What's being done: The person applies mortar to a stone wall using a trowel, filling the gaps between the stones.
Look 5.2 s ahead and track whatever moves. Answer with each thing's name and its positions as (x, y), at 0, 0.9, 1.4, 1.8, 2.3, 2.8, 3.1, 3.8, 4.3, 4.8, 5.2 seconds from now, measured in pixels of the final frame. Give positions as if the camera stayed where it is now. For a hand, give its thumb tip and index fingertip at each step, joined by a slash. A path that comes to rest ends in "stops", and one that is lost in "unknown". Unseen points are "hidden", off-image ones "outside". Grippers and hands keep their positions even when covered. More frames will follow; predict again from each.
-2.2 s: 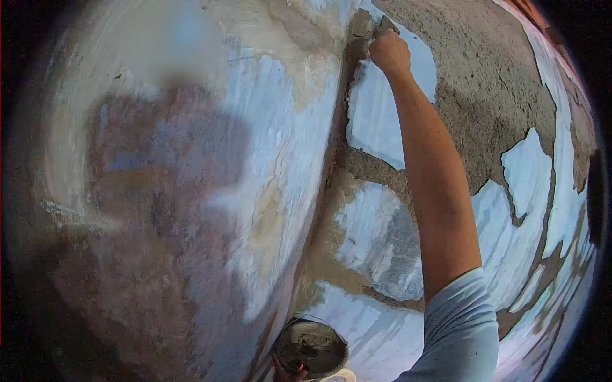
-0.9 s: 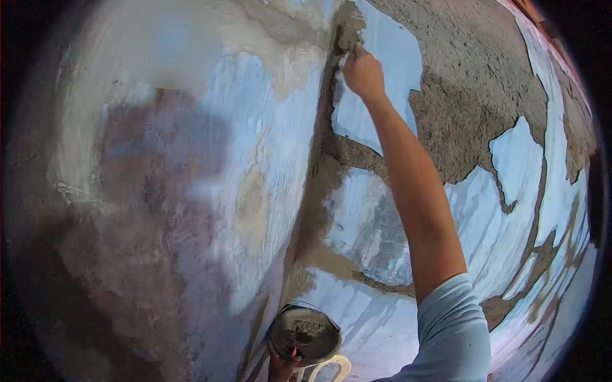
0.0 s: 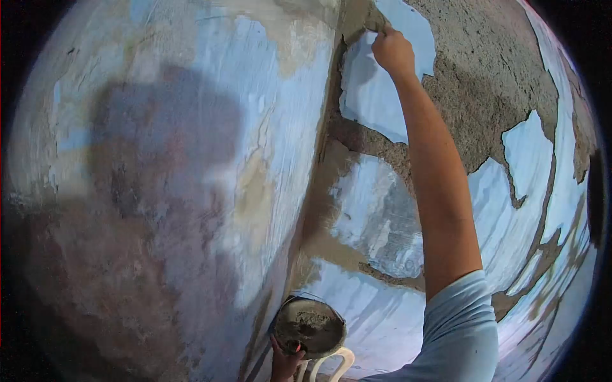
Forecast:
small pointed trowel: (378, 23) (359, 8) (398, 25) (351, 51) (361, 38) (355, 60) (352, 55) (369, 43) (363, 43) (352, 76) (354, 74)
right hand: (376, 36)/(382, 31) (351, 25)/(357, 22) (389, 40)/(395, 34) (343, 77)/(355, 56) (355, 58)/(363, 46) (357, 79)/(364, 66) (347, 71)/(357, 58) (370, 60)/(374, 52) (362, 57)/(366, 51) (350, 99)/(357, 80) (350, 99)/(359, 80)

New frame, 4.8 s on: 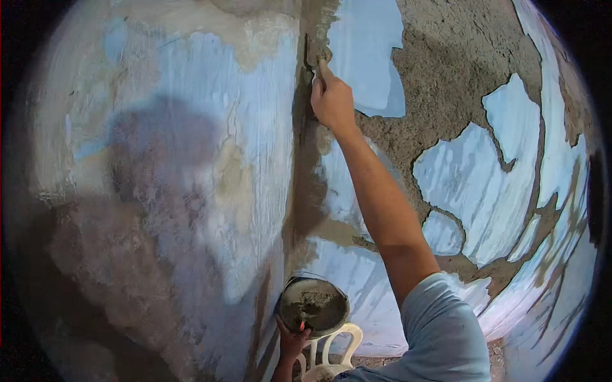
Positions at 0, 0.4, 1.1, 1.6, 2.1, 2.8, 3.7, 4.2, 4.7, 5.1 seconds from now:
small pointed trowel: (318, 59) (321, 57) (326, 7) (324, 36) (326, 59) outside (329, 41) (346, 44) (327, 3) (347, 29)
right hand: (319, 80)/(324, 62) (320, 80)/(327, 61) (332, 15)/(334, 13) (331, 47)/(335, 47) (336, 74)/(334, 67) outside (342, 53)/(340, 52) (359, 56)/(356, 48) (338, 12)/(340, 11) (356, 36)/(354, 30)

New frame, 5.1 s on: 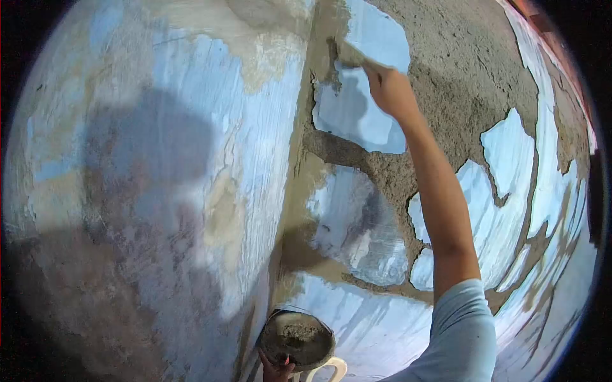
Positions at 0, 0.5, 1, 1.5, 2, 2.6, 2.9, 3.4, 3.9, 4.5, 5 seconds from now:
small pointed trowel: (357, 58) (337, 29) (349, 28) (336, 37) (330, 81) (341, 84) (325, 78) (320, 116) (325, 72) (324, 77) (322, 122)
right hand: (365, 66)/(363, 60) (346, 37)/(347, 41) (360, 35)/(357, 30) (346, 41)/(344, 44) (340, 90)/(342, 91) (353, 99)/(345, 92) (339, 92)/(331, 83) (337, 127)/(326, 119) (336, 83)/(330, 77) (332, 86)/(328, 90) (336, 130)/(332, 124)

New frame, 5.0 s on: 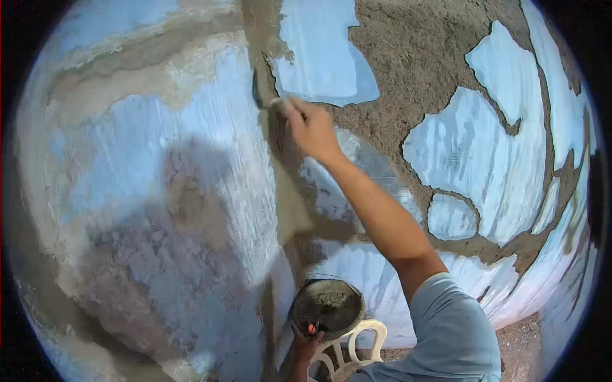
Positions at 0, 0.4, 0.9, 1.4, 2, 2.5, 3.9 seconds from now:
small pointed trowel: (273, 97) (263, 45) (299, 78) (265, 1) (273, 40) (278, 58) (359, 308)
right hand: (287, 100)/(286, 95) (273, 50)/(274, 48) (315, 89)/(316, 81) (275, 5)/outside (288, 45)/(291, 44) (296, 68)/(296, 61) (373, 327)/(369, 316)

